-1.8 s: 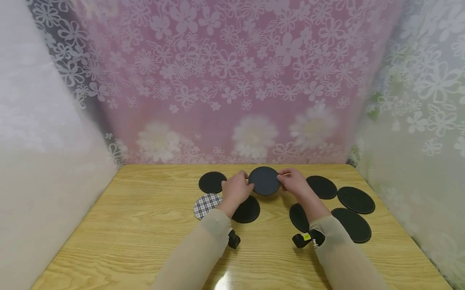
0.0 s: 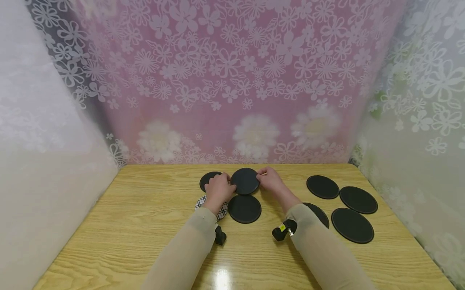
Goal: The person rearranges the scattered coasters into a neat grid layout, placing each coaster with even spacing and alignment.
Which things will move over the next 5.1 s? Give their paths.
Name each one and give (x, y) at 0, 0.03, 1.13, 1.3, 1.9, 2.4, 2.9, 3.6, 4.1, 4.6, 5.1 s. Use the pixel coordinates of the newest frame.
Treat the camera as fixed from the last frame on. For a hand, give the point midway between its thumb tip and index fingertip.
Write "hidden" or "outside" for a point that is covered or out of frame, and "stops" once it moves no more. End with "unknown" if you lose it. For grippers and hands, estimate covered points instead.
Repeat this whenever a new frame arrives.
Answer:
left hand: (238, 182) (238, 182) (237, 181) (237, 181) (237, 182) (237, 182) (237, 180) (249, 179) (258, 182) (267, 186) (277, 193)
right hand: (262, 175) (262, 175) (257, 179) (257, 179) (257, 181) (257, 181) (258, 179) (270, 181) (287, 188) (303, 194) (316, 201)

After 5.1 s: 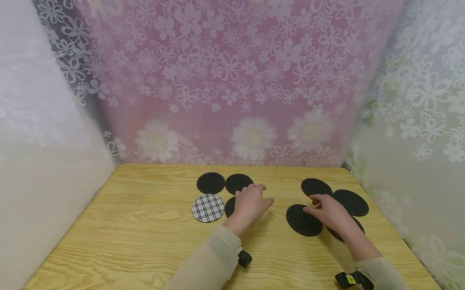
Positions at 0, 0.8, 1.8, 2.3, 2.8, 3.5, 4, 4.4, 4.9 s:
round black coaster: (304, 220) (304, 220) (305, 220) (305, 220) (305, 220) (305, 218) (304, 215) (302, 210) (290, 205)
left hand: (274, 193) (289, 207) (293, 221) (293, 220) (294, 222) (294, 222) (293, 219) (290, 211) (280, 206)
right hand: (311, 202) (323, 211) (323, 216) (323, 217) (322, 217) (322, 214) (323, 209) (320, 205) (309, 199)

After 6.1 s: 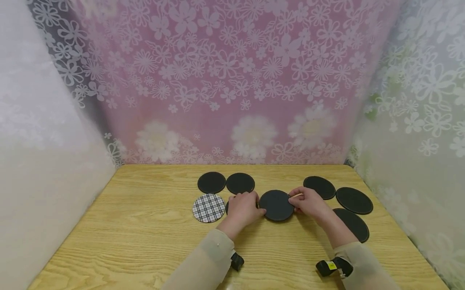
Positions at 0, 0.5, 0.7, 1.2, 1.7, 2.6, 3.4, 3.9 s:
left hand: (267, 207) (267, 208) (266, 208) (266, 208) (266, 207) (266, 208) (266, 207) (273, 198)

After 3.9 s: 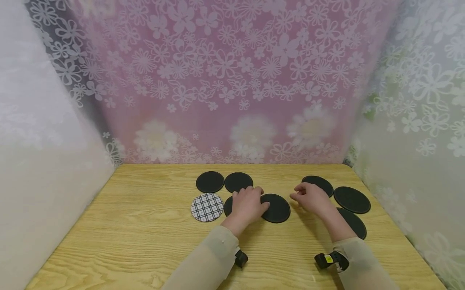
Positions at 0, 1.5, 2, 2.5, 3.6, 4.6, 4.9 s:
round black coaster: (318, 187) (318, 187) (318, 187) (318, 187) (310, 191) stops
left hand: (271, 197) (293, 185) (300, 185) (300, 190) stops
right hand: (298, 193) (332, 179) (334, 181) (332, 183) (326, 190) stops

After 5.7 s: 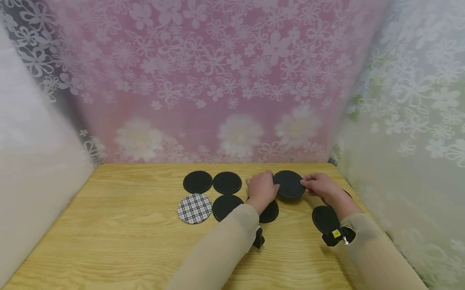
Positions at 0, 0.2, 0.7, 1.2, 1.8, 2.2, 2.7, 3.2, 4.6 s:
round black coaster: (289, 184) (283, 181) (270, 178) (262, 179) (257, 179) stops
left hand: (281, 181) (275, 178) (261, 177) (253, 177) (249, 179) (249, 180) (249, 180) (249, 180) (269, 181)
right hand: (306, 182) (300, 179) (287, 175) (279, 176) (273, 176) (272, 178) (272, 180) (272, 182) (301, 193)

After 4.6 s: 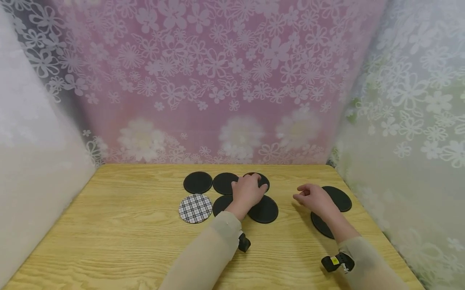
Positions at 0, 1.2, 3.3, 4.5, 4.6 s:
left hand: (269, 181) (297, 198) (318, 223) stops
right hand: (300, 193) (341, 212) unknown

